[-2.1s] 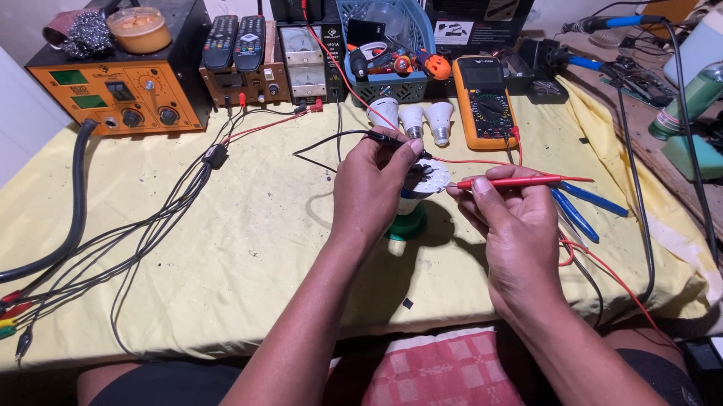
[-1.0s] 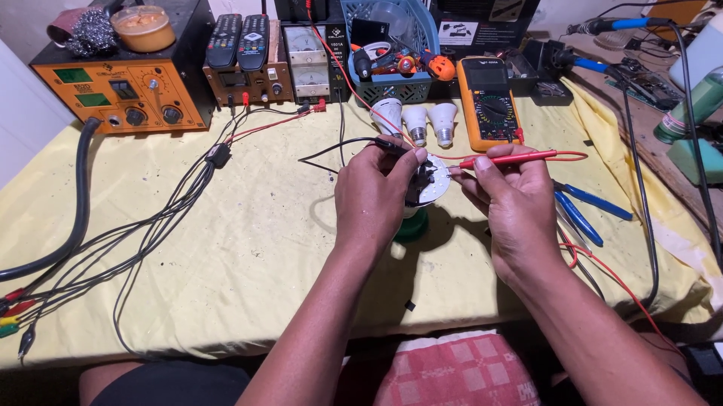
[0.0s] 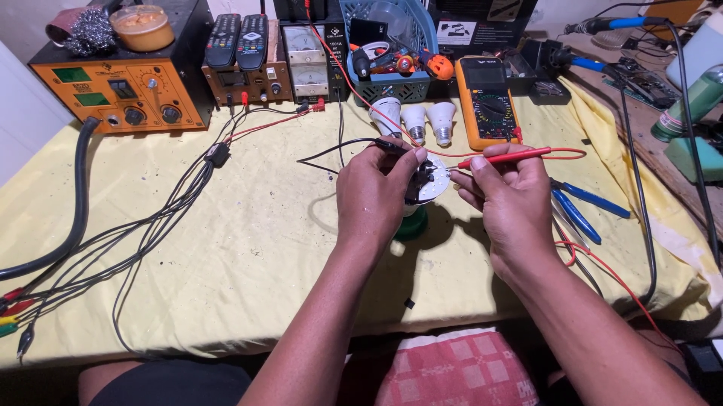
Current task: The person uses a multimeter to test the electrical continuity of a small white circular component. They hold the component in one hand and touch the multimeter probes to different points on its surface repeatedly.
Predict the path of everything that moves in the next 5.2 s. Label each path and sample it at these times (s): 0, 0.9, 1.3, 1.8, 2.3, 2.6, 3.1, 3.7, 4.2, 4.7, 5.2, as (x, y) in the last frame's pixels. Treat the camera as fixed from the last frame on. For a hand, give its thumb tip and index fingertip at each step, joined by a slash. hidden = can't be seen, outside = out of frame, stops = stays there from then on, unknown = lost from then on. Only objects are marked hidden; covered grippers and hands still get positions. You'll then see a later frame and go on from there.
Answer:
red test probe: (504, 158) (500, 156) (500, 156) (500, 156) (508, 159) (513, 172) (508, 175) (506, 173) (504, 164) (501, 157) (503, 156)
right hand: (476, 160)/(488, 148) (471, 160)/(483, 148) (471, 160)/(484, 148) (471, 161)/(484, 148) (478, 161)/(492, 151) (483, 171)/(497, 163) (476, 175)/(490, 165) (475, 174)/(490, 162) (472, 165)/(487, 153) (471, 157)/(487, 146) (473, 156)/(488, 147)

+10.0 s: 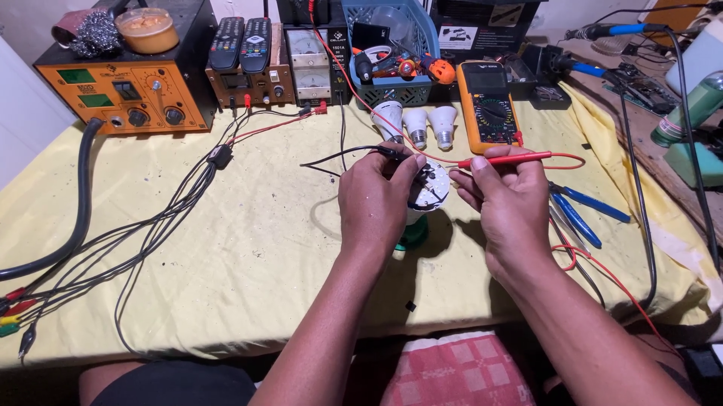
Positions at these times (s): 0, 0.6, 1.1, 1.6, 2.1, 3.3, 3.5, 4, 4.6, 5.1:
red test probe: (505, 159) (506, 171) (506, 169) (506, 166) (502, 165) (501, 164) (501, 164) (501, 163) (501, 163) (510, 176)
right hand: (476, 159)/(489, 150) (475, 170)/(489, 161) (475, 170)/(488, 160) (478, 166)/(491, 158) (474, 168)/(486, 158) (473, 167)/(483, 157) (473, 165)/(483, 155) (473, 165)/(483, 156) (474, 166)/(485, 156) (483, 175)/(494, 167)

